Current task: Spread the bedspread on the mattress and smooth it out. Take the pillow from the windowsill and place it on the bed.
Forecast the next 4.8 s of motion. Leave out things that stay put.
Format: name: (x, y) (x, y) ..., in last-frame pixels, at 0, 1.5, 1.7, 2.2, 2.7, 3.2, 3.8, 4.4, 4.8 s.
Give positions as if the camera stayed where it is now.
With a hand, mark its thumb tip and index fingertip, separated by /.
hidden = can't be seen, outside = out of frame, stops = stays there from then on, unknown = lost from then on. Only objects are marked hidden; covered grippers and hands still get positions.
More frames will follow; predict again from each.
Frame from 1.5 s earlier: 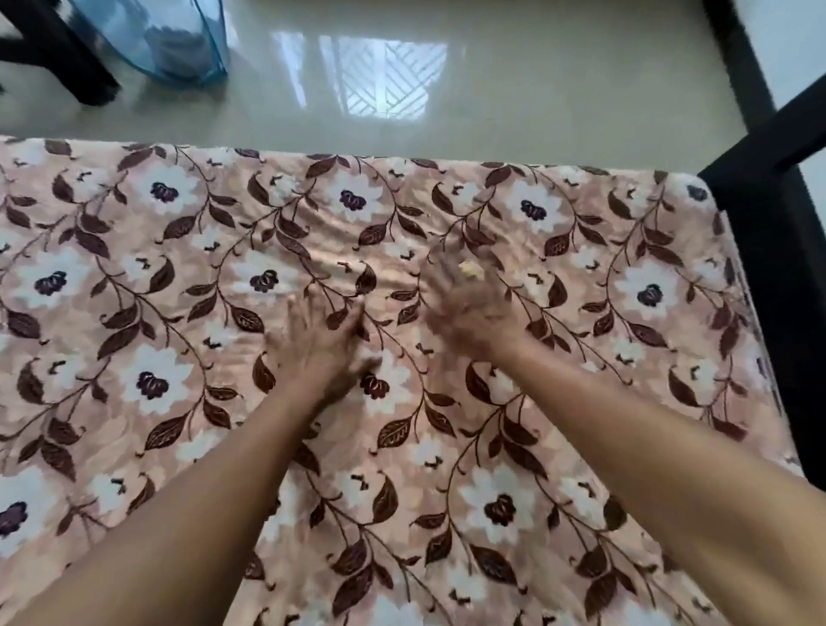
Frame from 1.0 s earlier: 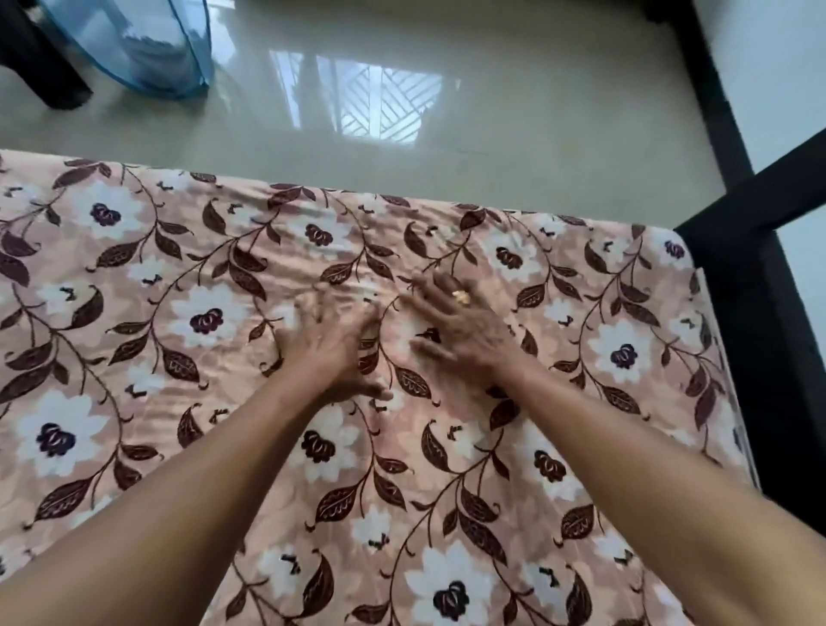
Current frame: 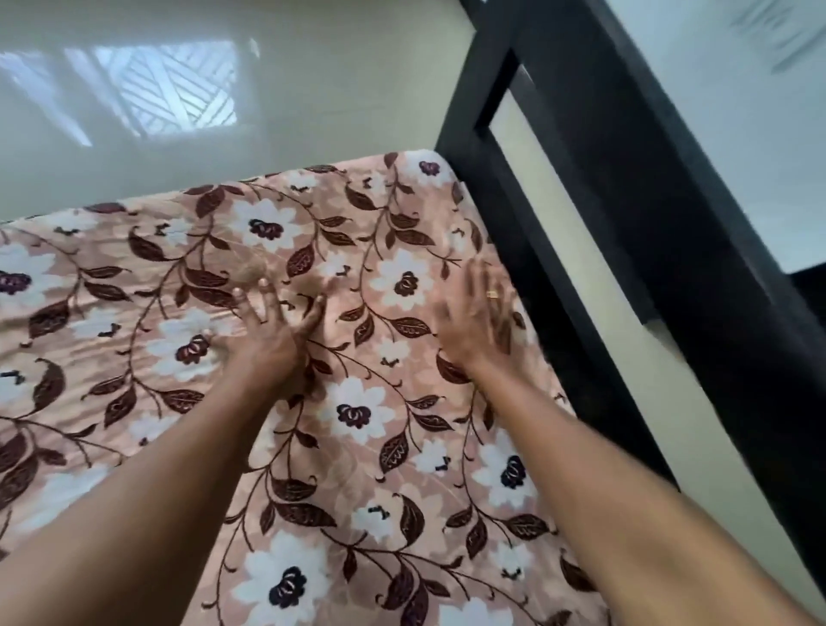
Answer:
left hand: (324, 378)/(323, 286) outside unknown
right hand: (436, 291)/(471, 261) outside unknown

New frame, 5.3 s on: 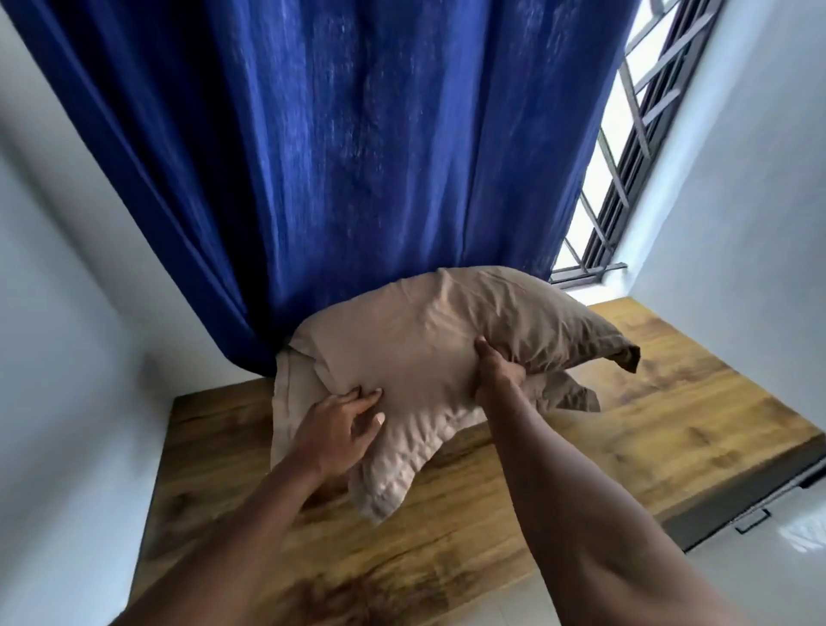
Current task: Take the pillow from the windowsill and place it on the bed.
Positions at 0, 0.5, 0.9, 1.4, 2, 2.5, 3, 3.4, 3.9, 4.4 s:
brown pillow: (439, 355) (471, 406) (552, 550) (657, 618) outside outside hidden hidden hidden hidden
brown pillow: (299, 394) (299, 394) (299, 394) (299, 394) (444, 395) outside hidden hidden hidden hidden
left hand: (381, 411)/(378, 387) (403, 310)/(390, 311) (525, 462)/(508, 459) (483, 435)/(463, 365) (501, 425)/(498, 432) outside unknown
right hand: (478, 334)/(494, 359) (577, 356)/(575, 364) (665, 532)/(663, 535) (787, 586)/(818, 598) outside unknown

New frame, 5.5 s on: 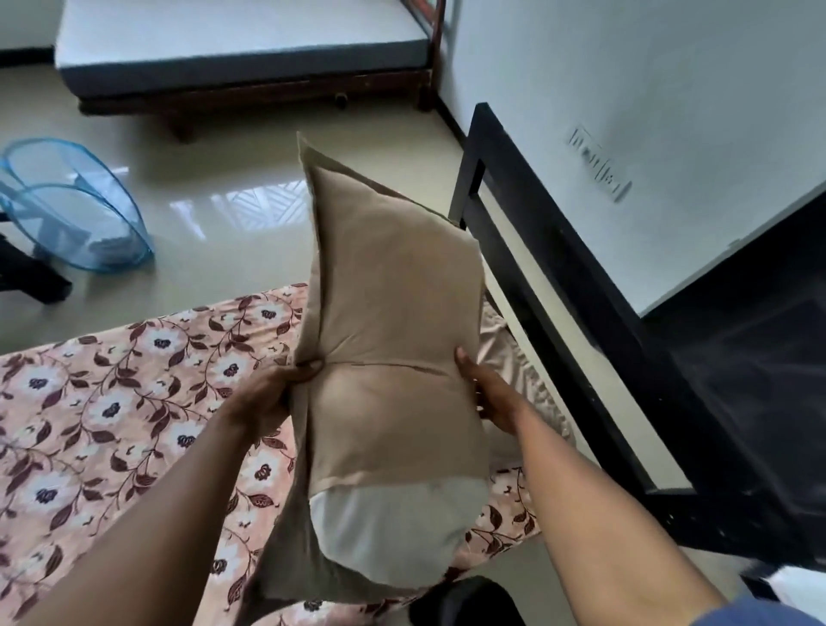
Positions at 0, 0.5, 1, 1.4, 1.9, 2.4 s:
brown pillow: (390, 381) (433, 334) (452, 366) (457, 347) (462, 374) (457, 371)
left hand: (323, 374)/(330, 365) (475, 307)/(478, 307) (413, 369)/(384, 363) (424, 375)/(407, 372) (388, 348)/(384, 367) (387, 333)/(404, 342)
right hand: (452, 356)/(450, 368) (504, 249)/(465, 300) (463, 333)/(508, 321) (479, 292)/(487, 295) (476, 316)/(508, 309) (482, 318)/(506, 315)

